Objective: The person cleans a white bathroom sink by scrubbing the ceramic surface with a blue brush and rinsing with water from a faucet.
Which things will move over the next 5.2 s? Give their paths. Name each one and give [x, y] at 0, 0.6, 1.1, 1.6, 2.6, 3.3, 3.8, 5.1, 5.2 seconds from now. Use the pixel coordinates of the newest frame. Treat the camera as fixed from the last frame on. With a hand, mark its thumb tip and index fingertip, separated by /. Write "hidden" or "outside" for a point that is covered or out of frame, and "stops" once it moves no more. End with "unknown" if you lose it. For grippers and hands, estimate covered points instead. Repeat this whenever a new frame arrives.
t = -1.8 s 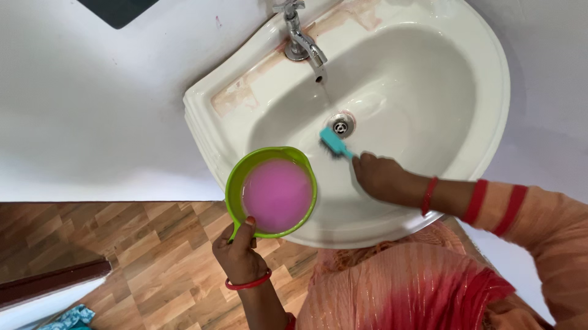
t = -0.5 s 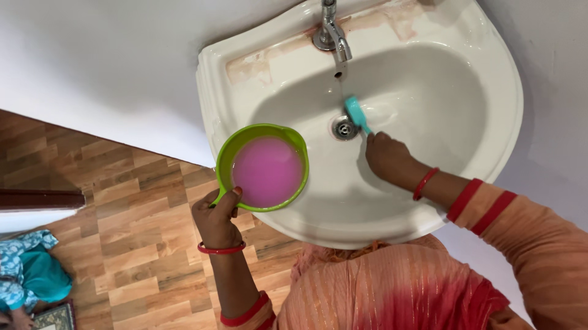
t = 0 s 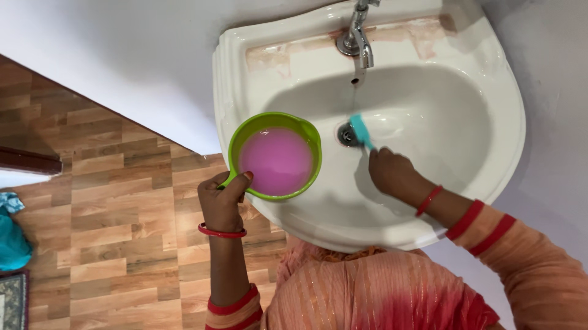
green plastic mug: [275, 157] [273, 157] [274, 155] [312, 178] [359, 181] [247, 145] [300, 176] [267, 55] [263, 56]
turquoise scrub brush: [365, 138] [347, 157] [359, 145] [412, 140] [409, 171] [316, 152] [351, 202] [339, 160] [332, 174]
left hand: [247, 175]/[247, 187] [246, 176]/[246, 185] [243, 175]/[242, 181] [274, 184]/[276, 184] [325, 178]/[323, 177] [214, 154]/[209, 165] [261, 179]/[261, 178] [242, 69]/[245, 69] [240, 69]/[242, 68]
right hand: [381, 168]/[380, 159] [374, 192]/[367, 173] [381, 179]/[377, 163] [463, 160]/[441, 139] [460, 197]/[437, 179] [350, 191]/[339, 164] [414, 218]/[376, 202] [366, 201]/[358, 175] [364, 213]/[355, 187]

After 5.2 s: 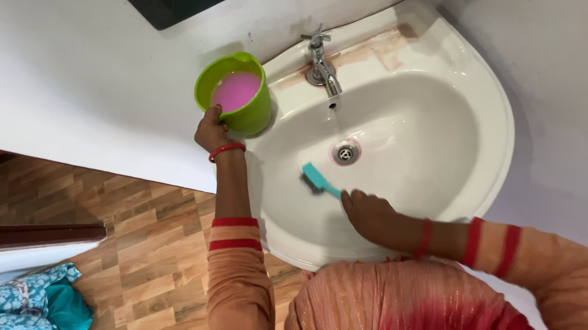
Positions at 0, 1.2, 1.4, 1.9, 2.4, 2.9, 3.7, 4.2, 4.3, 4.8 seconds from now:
green plastic mug: [234, 93] [234, 95] [234, 95] [235, 94] [224, 80] [218, 76] [221, 76] [221, 74] stops
turquoise scrub brush: [323, 184] [329, 198] [326, 184] [325, 184] [315, 167] [328, 146] [348, 154] [357, 134] [359, 138] [365, 138]
left hand: [218, 108]/[219, 107] [357, 232]/[345, 199] [357, 224]/[342, 197] [228, 109]/[208, 114] [211, 100]/[220, 119] [214, 101]/[223, 113] [211, 102]/[218, 112] [208, 100]/[214, 113] stops
right hand: [361, 215]/[347, 192] [381, 216]/[357, 202] [365, 208]/[348, 188] [356, 208]/[349, 197] [339, 200]/[331, 184] [343, 181]/[340, 167] [361, 193]/[361, 182] [370, 172]/[369, 158] [373, 182]/[373, 172] [385, 170]/[382, 154]

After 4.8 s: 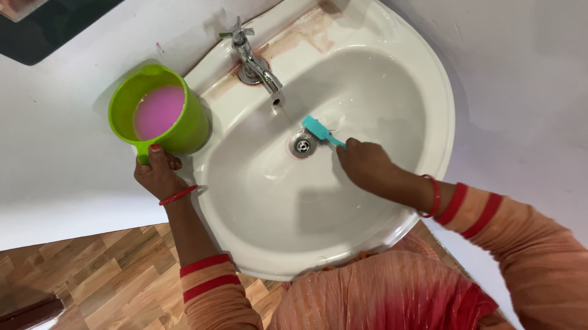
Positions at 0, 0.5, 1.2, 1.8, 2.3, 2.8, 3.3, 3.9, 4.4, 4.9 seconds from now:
green plastic mug: [158, 109] [159, 113] [158, 115] [156, 122] [157, 121] [156, 121] [156, 123] [155, 127] [155, 122] [157, 117]
turquoise scrub brush: [326, 136] [347, 115] [351, 177] [339, 182] [344, 168] [327, 168] [307, 188] [268, 181] [280, 177] [278, 190]
left hand: [152, 142]/[162, 157] [154, 144]/[163, 156] [154, 146]/[164, 157] [154, 148]/[165, 154] [154, 147]/[165, 154] [154, 146]/[165, 153] [155, 146]/[165, 151] [157, 148]/[170, 152] [158, 146]/[169, 148] [162, 144]/[171, 145]
right hand: [353, 162]/[347, 147] [387, 136]/[368, 121] [399, 190]/[370, 173] [379, 193]/[358, 178] [374, 187]/[368, 176] [355, 186]/[352, 180] [346, 200]/[333, 189] [310, 215]/[289, 192] [316, 210]/[296, 188] [316, 217]/[298, 198]

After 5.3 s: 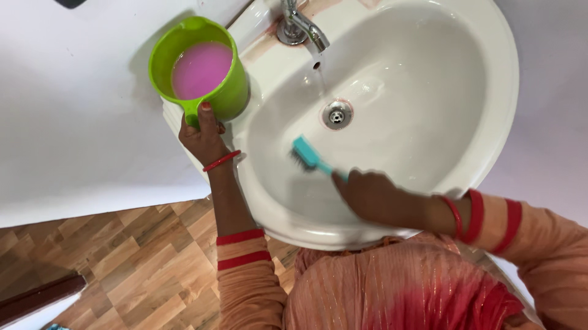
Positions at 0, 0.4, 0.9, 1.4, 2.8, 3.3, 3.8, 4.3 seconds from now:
turquoise scrub brush: [317, 161] [338, 133] [351, 135] [368, 132] [381, 94] [356, 108] [354, 104] [352, 97]
left hand: [202, 101]/[210, 109] [203, 99]/[208, 110] [202, 100]/[208, 117] [200, 103]/[205, 118] stops
right hand: [356, 191]/[339, 169] [364, 165]/[352, 143] [389, 152]/[370, 139] [406, 149]/[388, 134] [421, 115]/[401, 99] [401, 111]/[379, 106] [392, 109]/[378, 103] [398, 89]/[378, 90]

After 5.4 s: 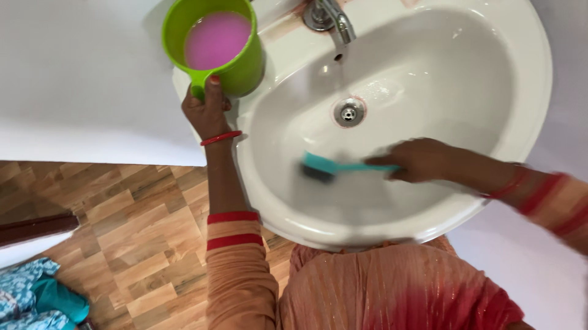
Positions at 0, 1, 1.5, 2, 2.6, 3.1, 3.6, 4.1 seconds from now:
green plastic mug: [214, 44] [213, 37] [213, 36] [211, 32] [207, 38] [207, 33] stops
turquoise scrub brush: [336, 167] [325, 158] [331, 169] [369, 155] [403, 136] [386, 155] [382, 139] [391, 125]
right hand: [385, 180]/[358, 161] [374, 186]/[349, 165] [378, 193]/[356, 175] [423, 161]/[393, 149] [453, 163]/[424, 140] [438, 180]/[410, 158] [427, 162]/[408, 139] [417, 155]/[410, 132]

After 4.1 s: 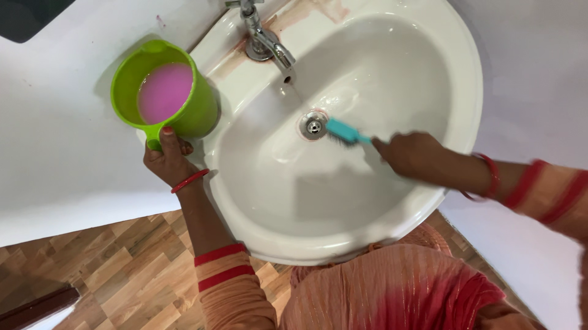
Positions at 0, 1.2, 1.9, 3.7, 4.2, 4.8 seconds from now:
turquoise scrub brush: [356, 137] [370, 103] [367, 117] [361, 138] [347, 143] [359, 117]
left hand: [165, 124]/[173, 137] [163, 127]/[172, 134] [157, 134]/[173, 135] unknown
right hand: [386, 159]/[375, 139] [402, 124]/[383, 104] [397, 136]/[381, 119] [410, 140]/[383, 127] [398, 147]/[371, 135] [394, 142]/[373, 125]

